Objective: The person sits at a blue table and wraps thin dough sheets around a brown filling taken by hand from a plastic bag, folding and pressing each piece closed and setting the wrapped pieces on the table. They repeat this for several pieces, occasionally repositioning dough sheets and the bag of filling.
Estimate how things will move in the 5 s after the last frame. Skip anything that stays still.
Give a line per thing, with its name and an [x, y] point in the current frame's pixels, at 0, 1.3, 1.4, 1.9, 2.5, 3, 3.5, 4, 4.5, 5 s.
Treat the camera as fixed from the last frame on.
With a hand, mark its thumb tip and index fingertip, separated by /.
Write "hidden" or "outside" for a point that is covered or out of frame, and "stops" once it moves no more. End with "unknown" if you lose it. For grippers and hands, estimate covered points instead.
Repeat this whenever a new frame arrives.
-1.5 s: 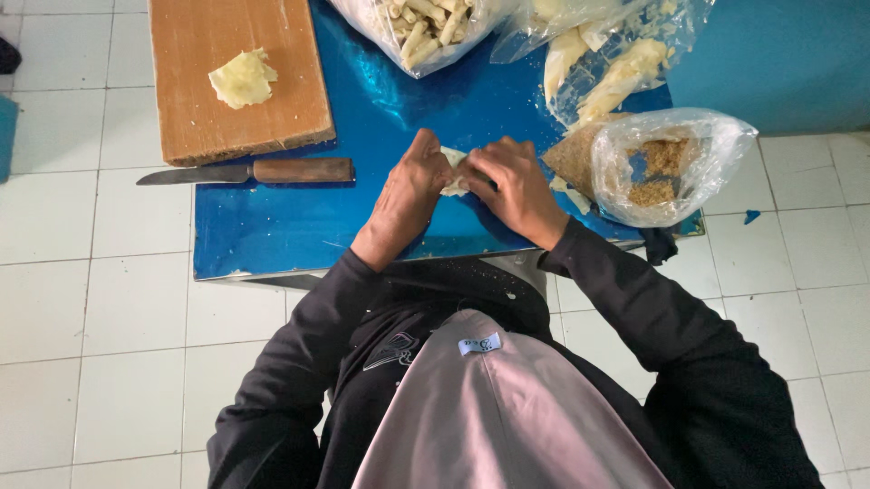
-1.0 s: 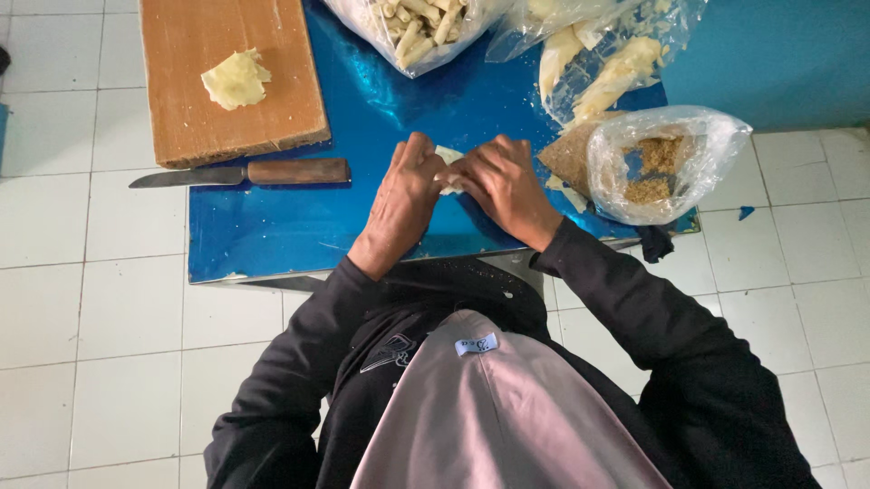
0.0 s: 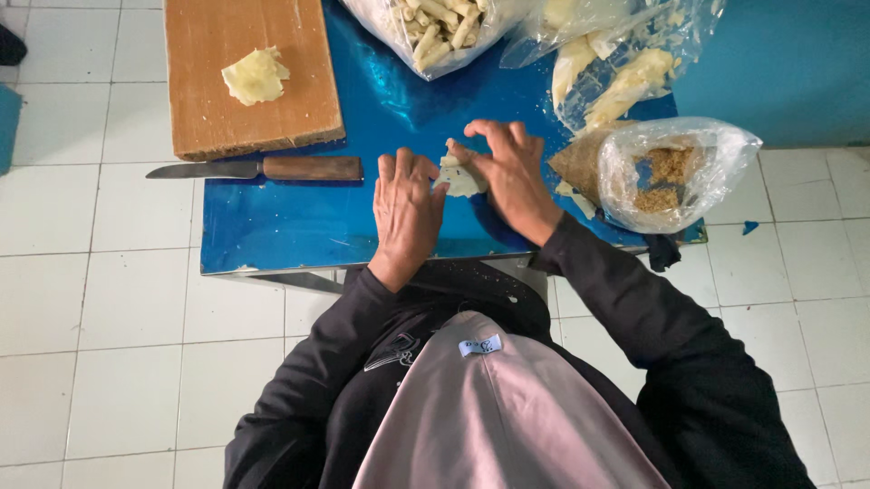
left hand: [444, 191]/[435, 175] [440, 177]/[435, 169] [437, 183]/[432, 171] [418, 193]/[416, 176] [419, 194]/[409, 167] [433, 187]/[426, 158] [450, 210]/[441, 171] [449, 209]/[445, 174] [454, 213]/[445, 179] [445, 191]/[446, 187]
right hand: [473, 170]/[449, 148] outside [615, 40]/[596, 45] [651, 170]/[636, 162] [648, 169]/[651, 168] [444, 193]/[444, 192] [503, 207]/[468, 182] [484, 189]/[488, 186] [470, 203]/[466, 181] [461, 183]/[466, 181]

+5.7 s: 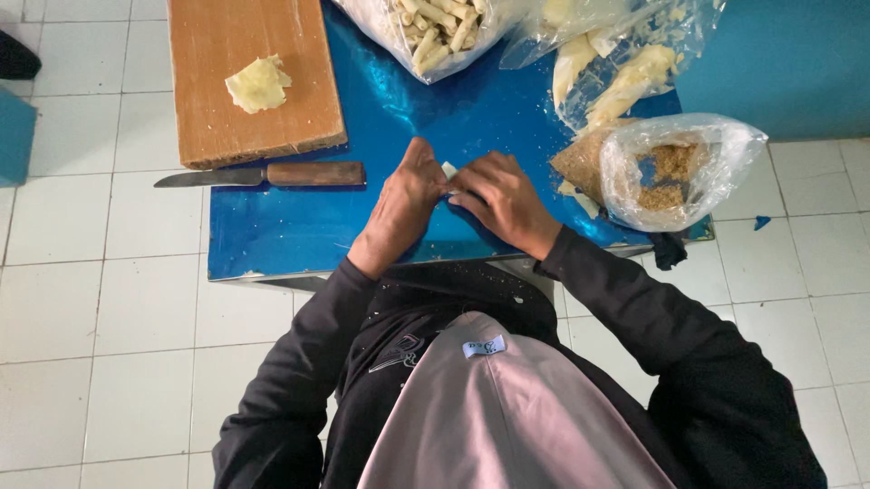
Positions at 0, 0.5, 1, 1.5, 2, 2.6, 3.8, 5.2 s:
pale dough sheet rolled around filling: [450, 178] [448, 176] [447, 175] [451, 171] [447, 167] [452, 154] [459, 178] hidden
left hand: [444, 184]/[443, 181] [446, 178]/[440, 173] [443, 182]/[439, 169] [442, 171]/[440, 161] [439, 177]/[442, 158] [422, 178]/[427, 154] [450, 183]/[447, 173] [431, 196]/[417, 198]
right hand: [453, 197]/[456, 185] [454, 183]/[457, 172] [455, 182]/[456, 170] [461, 174]/[459, 162] [459, 170]/[456, 160] [457, 152]/[457, 149] [468, 192]/[471, 159] unknown

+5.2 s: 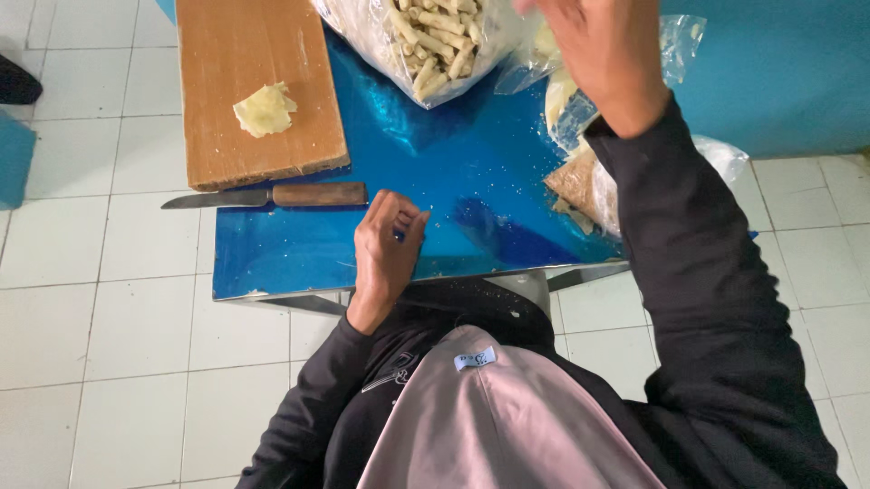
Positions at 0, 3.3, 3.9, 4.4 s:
stack of triangular dough sheets: hidden [577, 60] [420, 229] [488, 213]
left hand: [429, 216]/[416, 218] outside [413, 201]/[405, 169] [454, 159]/[463, 142]

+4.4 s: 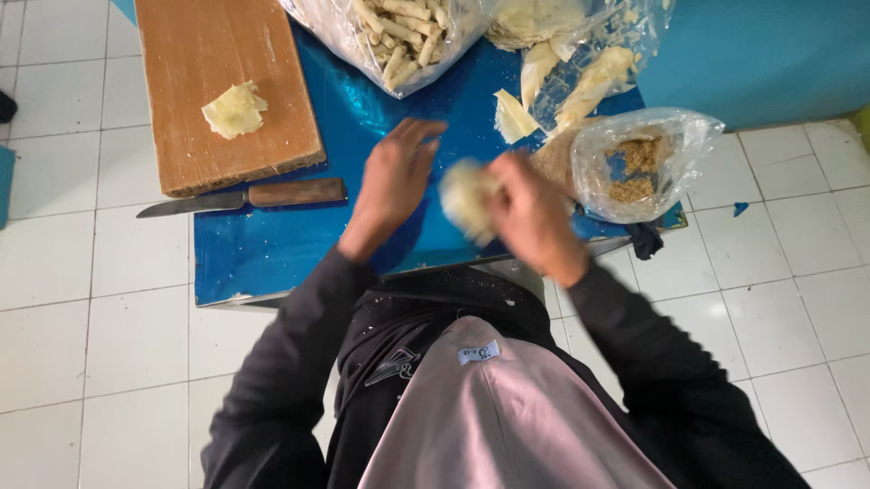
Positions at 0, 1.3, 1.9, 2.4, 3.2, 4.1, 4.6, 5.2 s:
stack of triangular dough sheets: [469, 198] [474, 111] stops
pale dough sheet rolled around filling: [514, 117] [417, 171] [431, 196] [426, 179] [406, 193] [402, 199] [435, 201] [438, 196]
thin translucent triangular dough sheet: hidden hidden [434, 195] [428, 179] [451, 184] [429, 173] stops
left hand: [432, 147]/[440, 129] [420, 143]/[420, 150] [386, 184]/[424, 167] [390, 199]/[413, 163] [379, 203]/[378, 205] [388, 204]/[387, 178] [417, 201]/[407, 197] [420, 206]/[403, 180]
right hand: [493, 194]/[492, 176] [429, 166]/[420, 115] [476, 196]/[444, 189] [431, 199]/[438, 190] [486, 183]/[480, 182] [438, 194]/[432, 186] [443, 186]/[452, 177] [525, 127]/[507, 130]

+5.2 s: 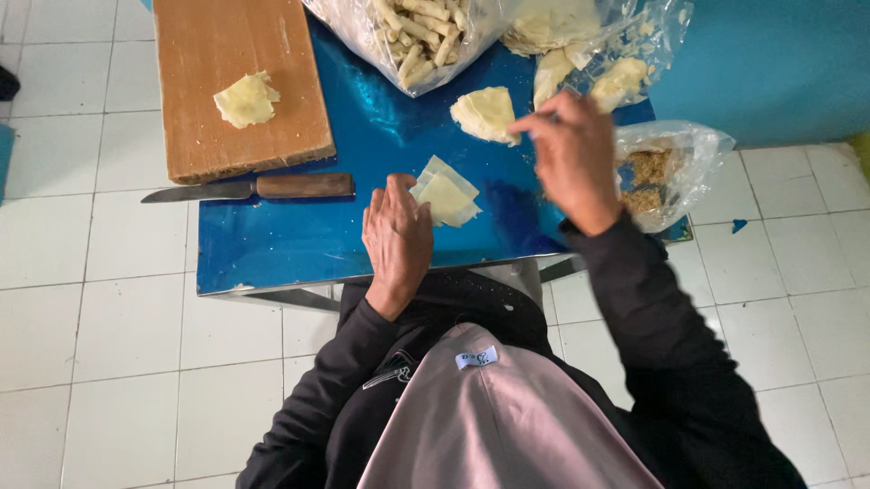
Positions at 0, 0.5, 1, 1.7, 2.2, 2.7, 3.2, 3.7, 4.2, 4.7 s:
left hand: [427, 208]/[412, 181] [424, 206]/[411, 180] [426, 207]/[411, 178] [425, 207]/[412, 175] [425, 208]/[412, 175] [423, 208]/[410, 179] [420, 208]/[408, 178] [415, 214]/[407, 179] [429, 203]/[419, 171] [443, 233]/[431, 184]
right hand: [536, 135]/[518, 136] [590, 122]/[591, 122] [569, 109]/[548, 130] [484, 185]/[436, 174] [484, 162]/[438, 145] [605, 145]/[572, 143] [664, 182]/[662, 191] [632, 178]/[635, 179] [443, 206]/[442, 203] [501, 237]/[481, 222]

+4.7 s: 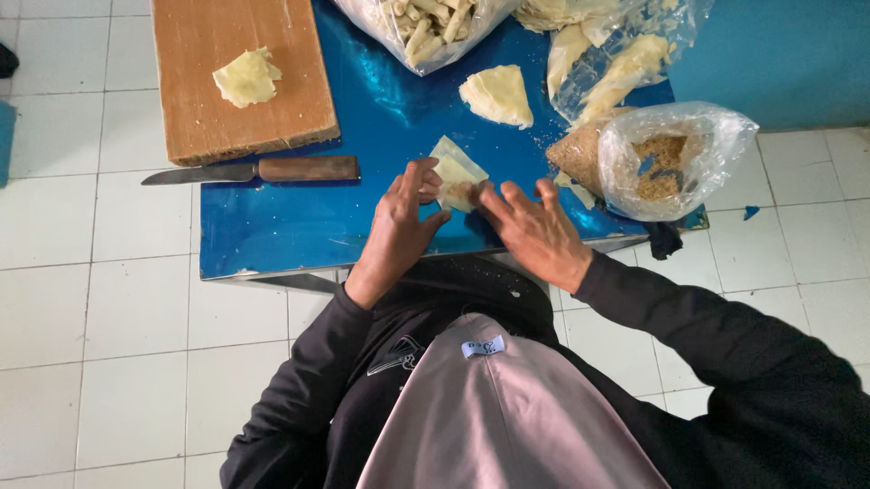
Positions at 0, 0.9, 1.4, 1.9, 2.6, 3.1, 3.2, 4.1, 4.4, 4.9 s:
pale dough sheet rolled around filling: [455, 183] [455, 180] [452, 180] [454, 182] [454, 180] [453, 179] [453, 179] [445, 167] [442, 150] [448, 145]
left hand: [449, 216]/[437, 165] [439, 195]/[444, 182] [446, 199]/[450, 184] [449, 182]/[444, 180] [448, 179]/[443, 178] [443, 187]/[449, 170] [443, 183]/[446, 173] [439, 180]/[427, 173] [437, 176]/[421, 172] [428, 181]/[411, 167]
right hand: [509, 221]/[489, 206] [471, 208]/[468, 183] [466, 185]/[464, 183] [469, 184]/[458, 180] [462, 191]/[460, 161] [457, 179]/[461, 173] [457, 180]/[462, 173] [463, 174]/[450, 155] [465, 154]/[439, 130] [458, 155]/[438, 117]

